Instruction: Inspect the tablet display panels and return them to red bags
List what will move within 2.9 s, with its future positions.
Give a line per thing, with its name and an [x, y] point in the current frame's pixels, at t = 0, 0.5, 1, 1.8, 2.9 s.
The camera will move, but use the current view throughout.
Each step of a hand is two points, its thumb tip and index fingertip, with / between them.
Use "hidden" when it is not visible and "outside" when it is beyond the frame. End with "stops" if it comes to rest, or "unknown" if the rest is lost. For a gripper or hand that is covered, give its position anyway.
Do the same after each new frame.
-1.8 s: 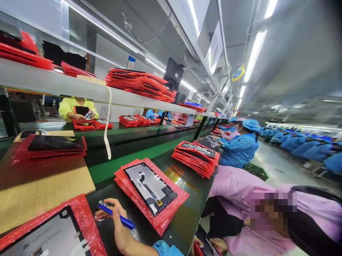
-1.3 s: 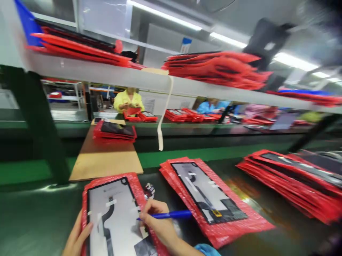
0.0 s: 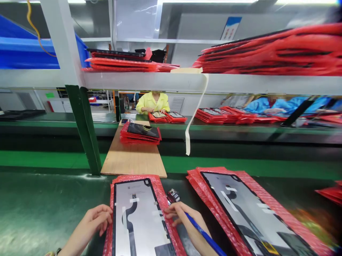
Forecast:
blue pen: [199, 229] [200, 225] [224, 219] [225, 210] [223, 211]
tablet display panel: [140, 220] [142, 217] [141, 201] [136, 193] [137, 195]
left hand: [114, 209]/[113, 214] [130, 197]/[127, 182] [122, 176]/[115, 156] [114, 173]/[108, 152] [119, 170]/[115, 153]
right hand: [173, 202]/[168, 213] [175, 202]/[166, 205] [168, 193]/[169, 201] [171, 193]/[161, 190] [174, 192]/[164, 184]

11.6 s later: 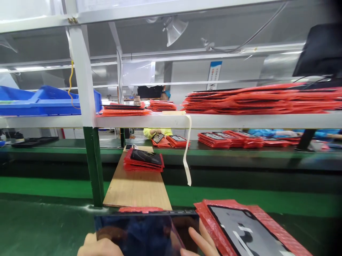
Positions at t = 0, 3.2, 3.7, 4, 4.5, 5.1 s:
blue pen: hidden [241, 242] [235, 240] [231, 239] [219, 249] outside
tablet display panel: hidden [170, 244] [163, 244] [165, 235] [163, 247] outside

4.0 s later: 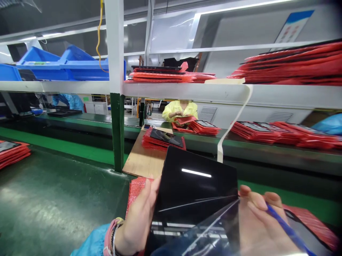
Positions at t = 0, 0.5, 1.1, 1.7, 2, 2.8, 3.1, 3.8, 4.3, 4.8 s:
blue pen: [289, 230] [265, 235] [206, 239] outside [217, 245] outside outside outside hidden hidden
tablet display panel: [195, 206] [194, 216] [161, 229] [161, 237] [166, 241] [95, 216] [95, 207] stops
red bubble wrap bag: [138, 196] [138, 196] [138, 196] [167, 240] [176, 249] [95, 227] [94, 216] stops
tablet display panel: hidden hidden hidden hidden hidden [168, 240] [168, 240] [168, 240] [168, 240] [163, 230]
left hand: [152, 176]/[175, 174] [177, 205]/[169, 171] [145, 204]/[146, 199] [143, 220]/[132, 221] [152, 221]/[151, 215] [90, 208]/[90, 202] [93, 188]/[92, 183] unknown
right hand: [244, 200]/[261, 196] [229, 194]/[243, 185] [212, 231]/[192, 208] [215, 233]/[208, 222] [209, 229]/[206, 217] [231, 233]/[206, 230] [182, 239]/outside outside unknown

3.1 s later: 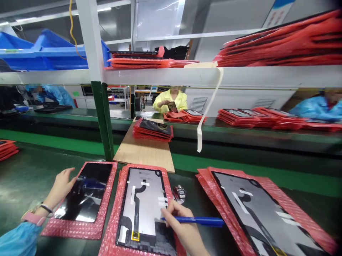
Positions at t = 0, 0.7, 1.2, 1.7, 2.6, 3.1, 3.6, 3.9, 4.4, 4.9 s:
blue pen: [193, 220] [193, 241] hidden hidden [205, 211] [232, 189] [226, 202] [224, 207] [216, 208] [212, 209]
red bubble wrap bag: [84, 200] [77, 191] stops
tablet display panel: [145, 208] [145, 208] [145, 208] [142, 201] [147, 195] [157, 170] [146, 171] stops
right hand: [160, 207]/[170, 222] [170, 218]/[163, 237] unknown

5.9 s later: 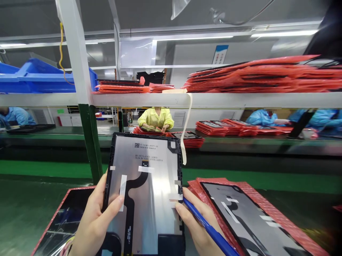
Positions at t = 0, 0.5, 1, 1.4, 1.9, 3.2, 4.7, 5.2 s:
blue pen: [209, 228] [211, 222] [223, 212] [214, 226] [238, 236] [198, 226] hidden hidden
tablet display panel: [143, 197] [149, 195] [157, 198] [160, 189] [170, 191] [138, 179] [135, 202] [140, 208]
left hand: [123, 188]/[116, 165] [130, 188]/[126, 165] [131, 196]/[154, 192] [147, 222]/[164, 226] [122, 176]/[119, 181] [91, 173]/[92, 172] [93, 175]/[90, 187] [93, 179]/[104, 199]
right hand: [173, 199]/[165, 191] [175, 188]/[172, 200] [205, 186]/[175, 188] [189, 202]/[174, 185] [202, 202]/[173, 193] [175, 219]/[170, 196] unknown

